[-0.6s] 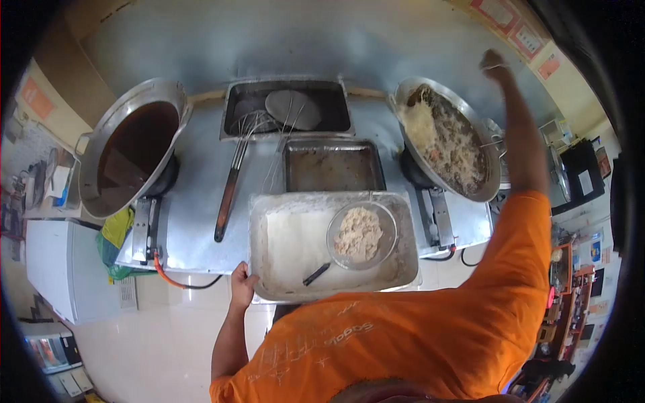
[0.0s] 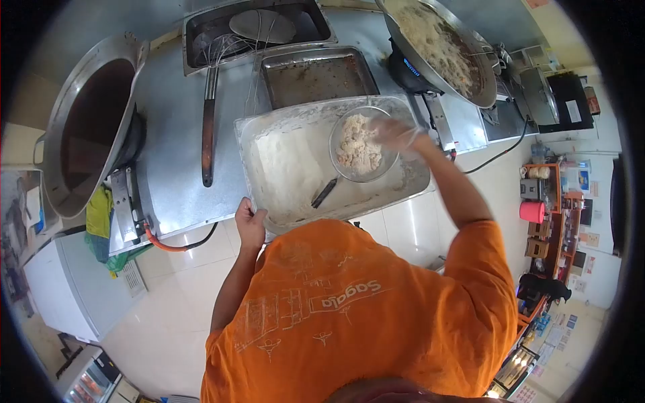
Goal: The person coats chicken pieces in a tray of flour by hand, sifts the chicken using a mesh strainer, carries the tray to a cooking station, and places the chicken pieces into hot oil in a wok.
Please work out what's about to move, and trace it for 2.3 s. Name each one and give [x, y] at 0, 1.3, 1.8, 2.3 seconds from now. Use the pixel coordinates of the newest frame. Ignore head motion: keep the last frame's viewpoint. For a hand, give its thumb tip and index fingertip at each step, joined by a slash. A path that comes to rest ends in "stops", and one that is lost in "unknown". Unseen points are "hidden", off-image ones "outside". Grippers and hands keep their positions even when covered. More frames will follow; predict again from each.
metal tray of flour: [331, 164] [332, 163] [340, 163] [343, 156]
handful of floured chicken pieces: hidden [369, 156] [419, 107] [487, 81]
right hand: [373, 140]/[370, 126] [362, 154]/[361, 141] [423, 106]/[416, 92] [486, 71]/[481, 68]

